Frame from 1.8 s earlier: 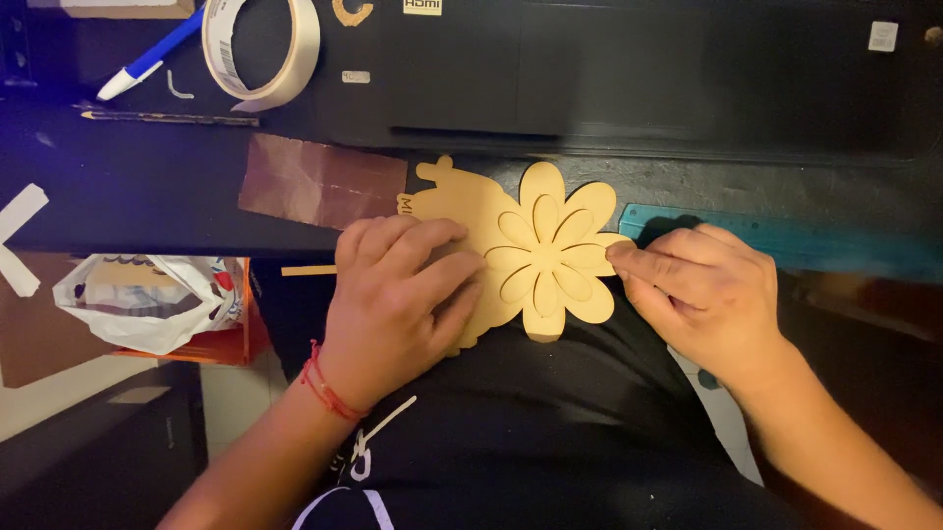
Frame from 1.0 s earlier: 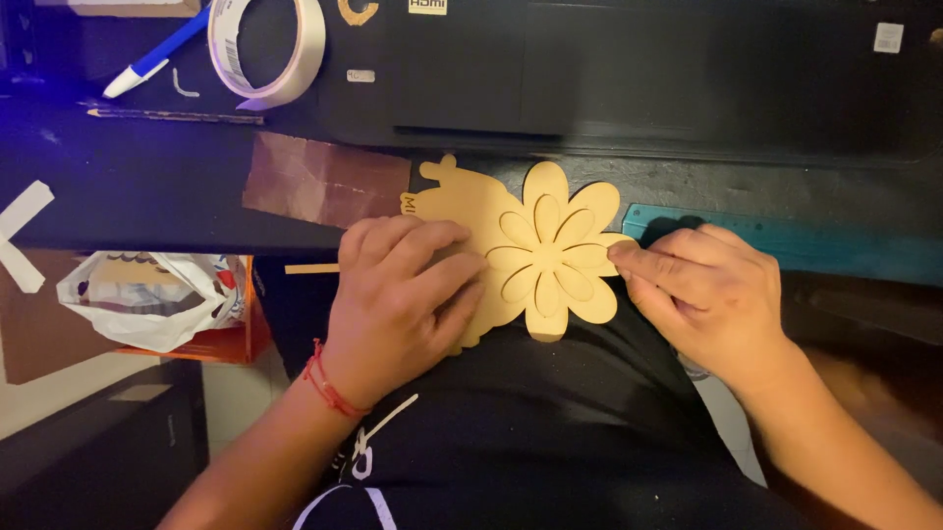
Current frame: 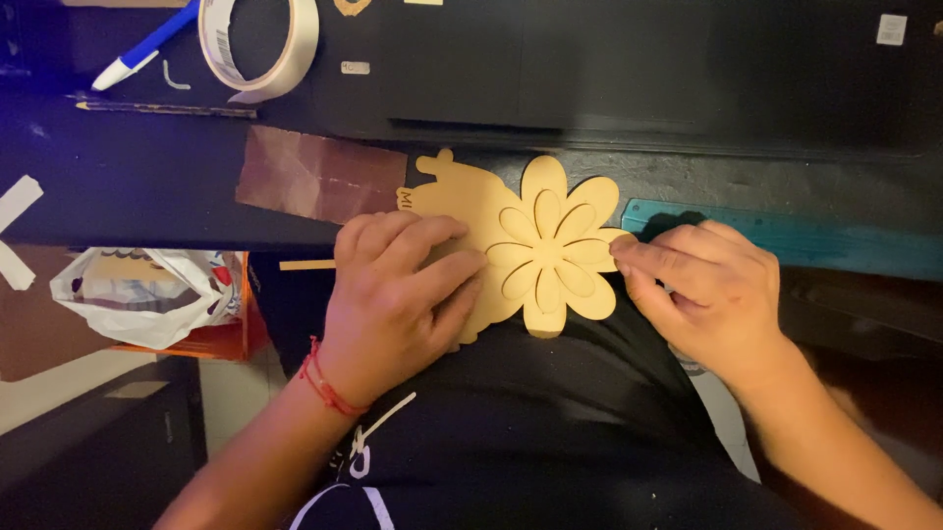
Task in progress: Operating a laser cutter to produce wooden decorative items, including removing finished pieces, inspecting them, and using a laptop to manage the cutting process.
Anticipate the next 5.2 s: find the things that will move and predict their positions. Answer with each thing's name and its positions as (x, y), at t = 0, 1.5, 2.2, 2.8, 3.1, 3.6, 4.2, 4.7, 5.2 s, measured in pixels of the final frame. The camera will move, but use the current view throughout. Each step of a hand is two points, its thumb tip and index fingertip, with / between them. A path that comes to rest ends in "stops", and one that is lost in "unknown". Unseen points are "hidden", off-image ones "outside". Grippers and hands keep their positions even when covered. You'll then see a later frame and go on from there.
left hand: (474, 265)/(478, 271) (478, 266)/(481, 272) (397, 357)/(392, 346) (373, 276)/(374, 274) (375, 282)/(381, 271) (369, 282)/(368, 273) (374, 281)/(373, 266) (389, 276)/(415, 260) (447, 296)/(464, 288)
right hand: (629, 247)/(621, 254) (628, 252)/(620, 253) outside outside outside outside outside outside unknown

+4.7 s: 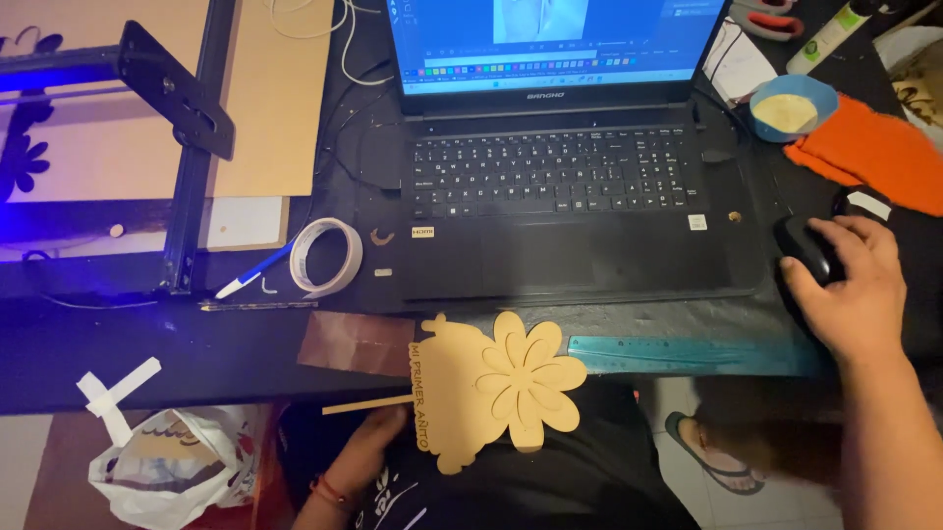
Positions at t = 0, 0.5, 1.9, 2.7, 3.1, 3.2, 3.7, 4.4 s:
wooden flower cake topper: (485, 387) (485, 387) (580, 488) (553, 496) (577, 482) (563, 476) (533, 451) (544, 480)
left hand: (407, 408)/(428, 396) (455, 412)/(469, 410) outside/(482, 436) outside outside outside outside/(461, 529) outside

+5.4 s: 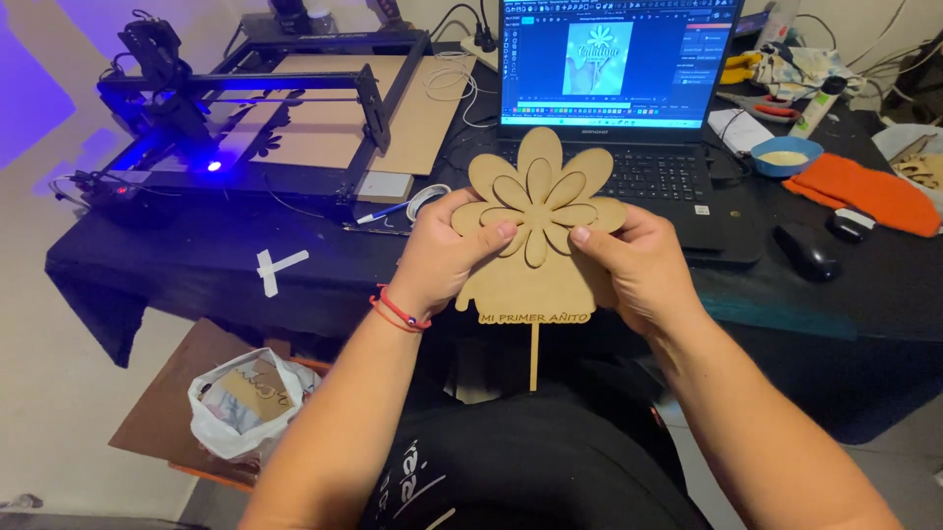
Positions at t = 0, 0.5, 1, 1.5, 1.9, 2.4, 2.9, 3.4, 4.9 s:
left hand: (519, 226)/(509, 202) (521, 246)/(521, 218) (523, 253)/(523, 224) (520, 253)/(521, 223) (518, 249)/(519, 220) (512, 250)/(513, 218) (516, 257)/(517, 226) (516, 259)/(516, 228) (517, 259)/(516, 239)
right hand: (566, 227)/(573, 220) (567, 228)/(574, 223) (566, 229)/(575, 223) (566, 229)/(575, 224) (566, 227)/(575, 220) (560, 248)/(566, 233) (555, 256)/(564, 256) (555, 255)/(564, 258) (553, 263)/(560, 261)

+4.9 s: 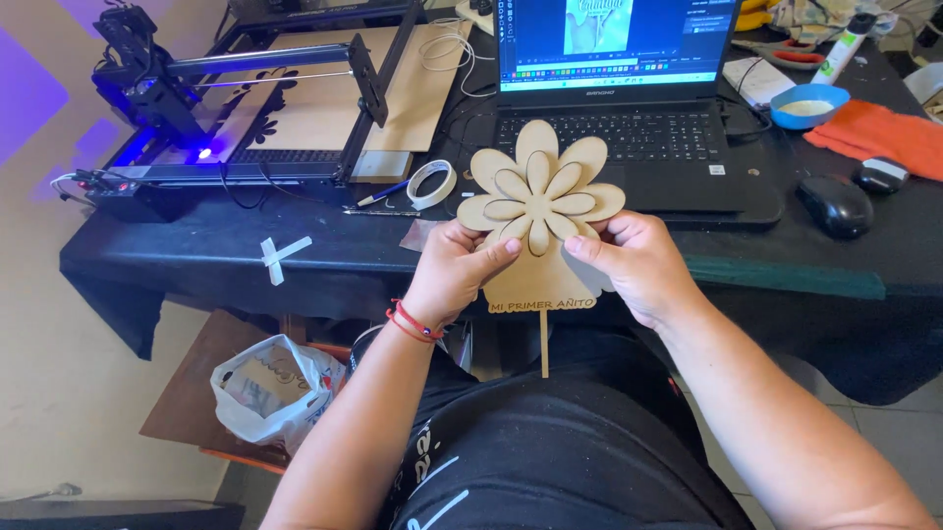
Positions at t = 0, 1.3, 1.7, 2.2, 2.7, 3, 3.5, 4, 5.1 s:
right hand: (557, 238)/(564, 235) (556, 238)/(561, 237) (556, 239)/(563, 237) (557, 239)/(563, 238) (558, 239)/(564, 239) (558, 240)/(565, 239) (559, 239)/(564, 236) (555, 237)/(558, 236) (537, 326)/(534, 323)

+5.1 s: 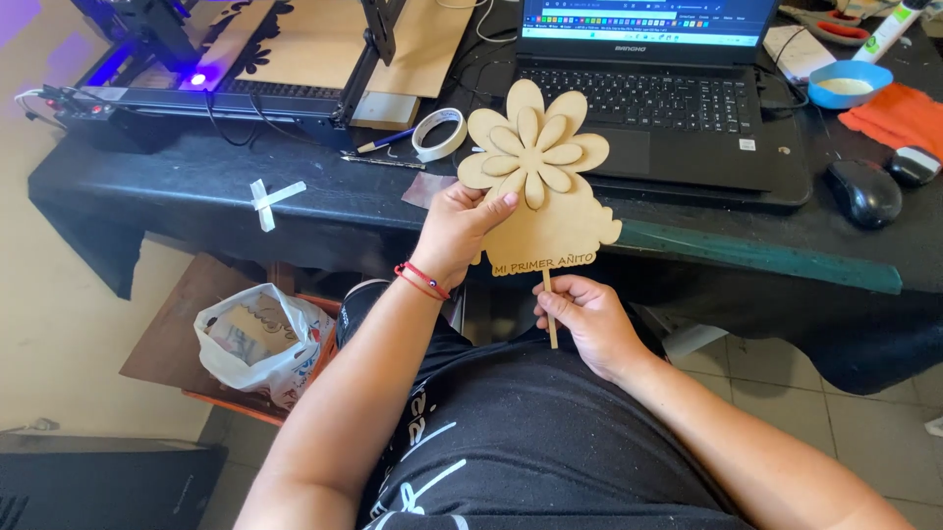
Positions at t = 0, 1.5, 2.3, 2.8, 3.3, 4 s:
left hand: (519, 191)/(516, 183) (517, 197)/(514, 181) (520, 198)/(517, 182) (519, 200)/(515, 186) (517, 201)/(514, 184) (530, 221)/(532, 182)
right hand: (541, 295)/(537, 292) (538, 297)/(534, 293) (538, 297)/(534, 293) (539, 297)/(536, 292) (644, 197)/(658, 157) (595, 178)/(605, 139)

